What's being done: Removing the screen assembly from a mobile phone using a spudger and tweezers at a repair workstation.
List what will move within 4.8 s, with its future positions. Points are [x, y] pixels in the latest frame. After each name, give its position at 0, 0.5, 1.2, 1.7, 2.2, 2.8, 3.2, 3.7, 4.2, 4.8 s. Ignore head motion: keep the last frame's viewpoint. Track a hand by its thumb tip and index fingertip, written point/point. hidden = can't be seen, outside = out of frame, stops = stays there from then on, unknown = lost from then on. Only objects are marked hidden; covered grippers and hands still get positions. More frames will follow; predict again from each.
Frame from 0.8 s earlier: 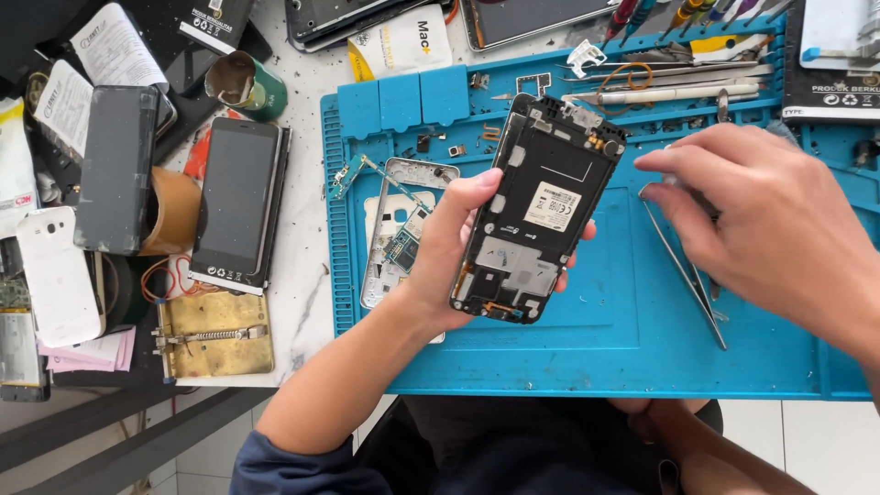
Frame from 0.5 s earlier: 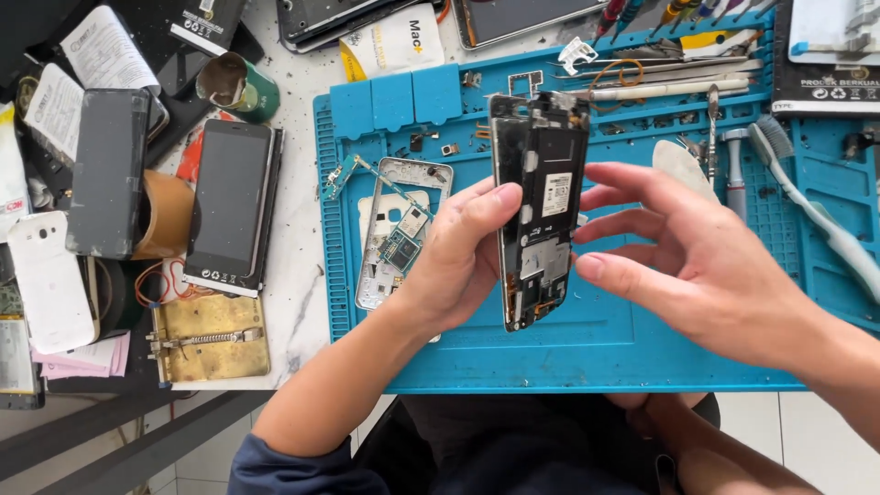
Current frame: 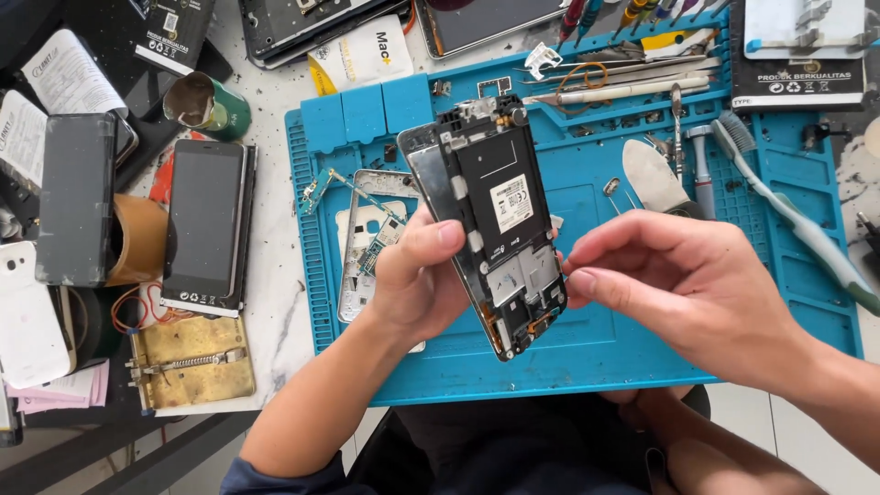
phone screen assembly with orange flex cable: [447, 220] [451, 231] [497, 238] [513, 253] [497, 253] [497, 261] [490, 247] [538, 184] [514, 203] [486, 236]
black phone midframe: [503, 223] [517, 238] [559, 231] [588, 245] [723, 256] [758, 272] [753, 239] [654, 165] [687, 177] [769, 225]
left hand: [463, 232]/[525, 196] [488, 284]/[518, 208] [539, 313]/[517, 187] [543, 330]/[519, 201] [533, 324]/[501, 197] [527, 324]/[494, 194] [522, 308]/[480, 180] [502, 210]/[464, 179] [511, 231]/[469, 172] [507, 265]/[435, 184]
right hand: [580, 287]/[569, 264] [582, 276]/[575, 257] [563, 328]/[558, 221] [575, 333]/[571, 224] [692, 248]/[627, 241] [625, 319]/[647, 202] [638, 309]/[648, 187] [666, 206]/[606, 205] [660, 247]/[621, 182] [661, 290]/[716, 161]

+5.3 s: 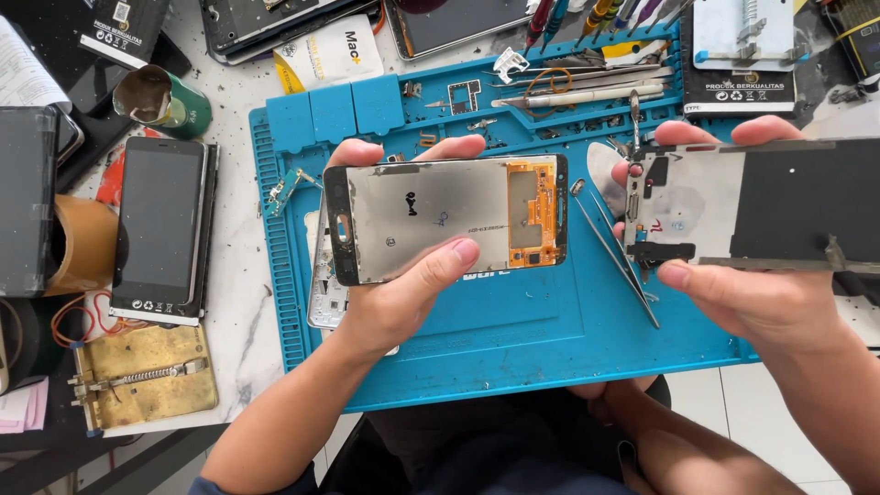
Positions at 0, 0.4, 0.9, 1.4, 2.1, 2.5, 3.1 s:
phone screen assembly with orange flex cable: [447, 217] [463, 214] [465, 210] [469, 219] [476, 231] [479, 232] [489, 235]
black phone midframe: [759, 206] [764, 200] [712, 195] [558, 310] [546, 311] stops
left hand: [465, 243]/[389, 163] [462, 239]/[414, 137] [456, 229]/[438, 125] [460, 235]/[447, 123] [484, 250]/[474, 143] [487, 251]/[485, 151] [507, 254]/[504, 177]
right hand: [674, 271]/[738, 145] [681, 269]/[735, 135] [663, 269]/[619, 181] [571, 305]/[559, 275] [559, 314]/[543, 293] [549, 315]/[548, 243] [533, 279]/[543, 202]

